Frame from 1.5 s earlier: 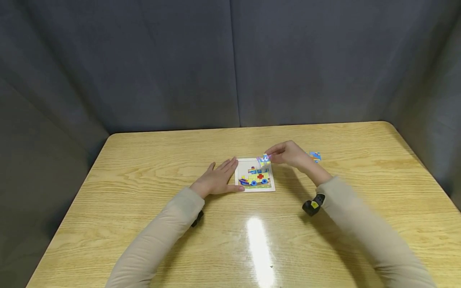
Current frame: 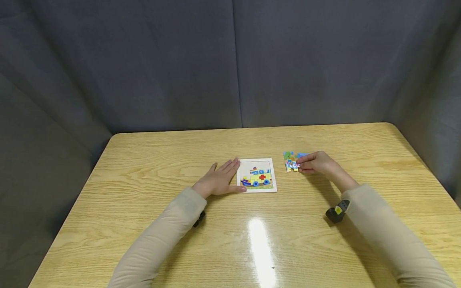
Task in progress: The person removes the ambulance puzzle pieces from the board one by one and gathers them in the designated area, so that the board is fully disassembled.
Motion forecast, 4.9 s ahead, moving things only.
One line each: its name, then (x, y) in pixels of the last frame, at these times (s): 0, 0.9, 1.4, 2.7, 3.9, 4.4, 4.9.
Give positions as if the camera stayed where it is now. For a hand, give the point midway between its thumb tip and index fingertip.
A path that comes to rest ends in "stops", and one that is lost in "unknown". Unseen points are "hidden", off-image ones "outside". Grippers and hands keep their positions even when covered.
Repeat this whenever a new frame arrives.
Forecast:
yellow puzzle piece with siren and window: (255, 174) (255, 174) (255, 174) (255, 174) (254, 174) (256, 172) (271, 168)
right hand: (295, 163) (297, 162) (290, 157) (254, 173) (253, 174) (254, 167) (272, 163)

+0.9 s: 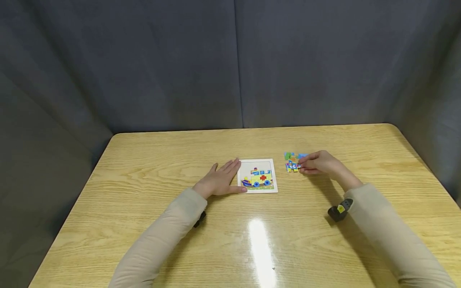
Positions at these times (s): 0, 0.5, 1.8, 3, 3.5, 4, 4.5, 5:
yellow puzzle piece with siren and window: (256, 175) (256, 175) (256, 175) (255, 174) (256, 172) (272, 168) (284, 164) (300, 163)
right hand: (297, 163) (291, 158) (255, 173) (254, 174) (254, 168) (273, 164) (285, 159) (300, 156)

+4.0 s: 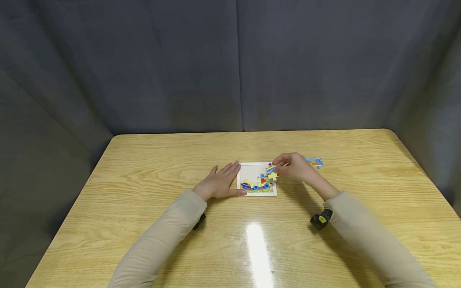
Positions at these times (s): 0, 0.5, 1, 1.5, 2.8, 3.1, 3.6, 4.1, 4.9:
yellow puzzle piece with siren and window: (272, 171) (284, 167) (299, 166) (306, 168) stops
right hand: (272, 167) (284, 162) (300, 159) (305, 160) (305, 165) (306, 163) (291, 160) (268, 169) (260, 176)

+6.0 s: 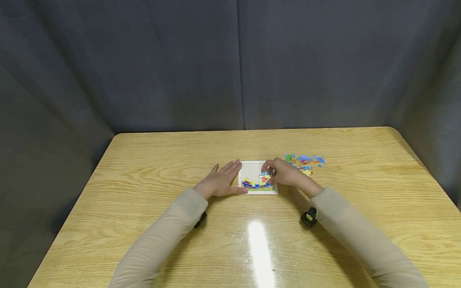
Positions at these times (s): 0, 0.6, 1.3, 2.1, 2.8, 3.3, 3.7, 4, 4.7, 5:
red cross puzzle piece: (266, 176) (266, 176) (265, 175) (266, 175) (265, 176) (277, 162) (302, 162) (312, 163) (319, 169) (320, 169)
right hand: (264, 176) (264, 175) (265, 172) (266, 173) (266, 171) (280, 161) (302, 157) (313, 159) (320, 164) (321, 166)

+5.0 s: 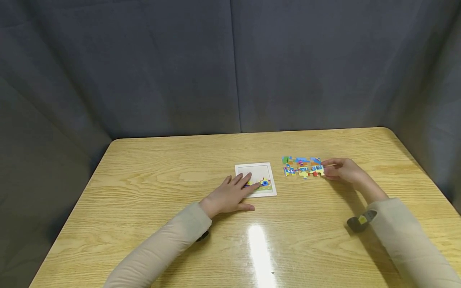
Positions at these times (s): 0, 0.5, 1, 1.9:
left hand: (257, 193) (257, 194) (249, 187) (245, 181)
right hand: (318, 167) (319, 167) (318, 168) (308, 161)

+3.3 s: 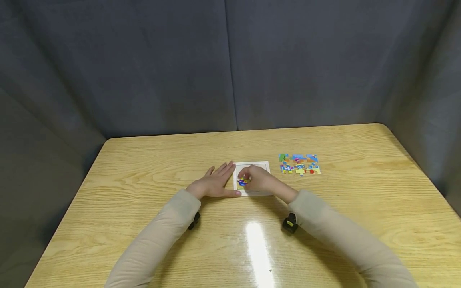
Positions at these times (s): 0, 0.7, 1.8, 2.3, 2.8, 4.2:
ambulance front bumper puzzle piece: (242, 184) (243, 184) (242, 183) (243, 181) (270, 174) (290, 179)
right hand: (242, 181) (241, 183) (241, 182) (243, 175) (269, 170) (288, 174)

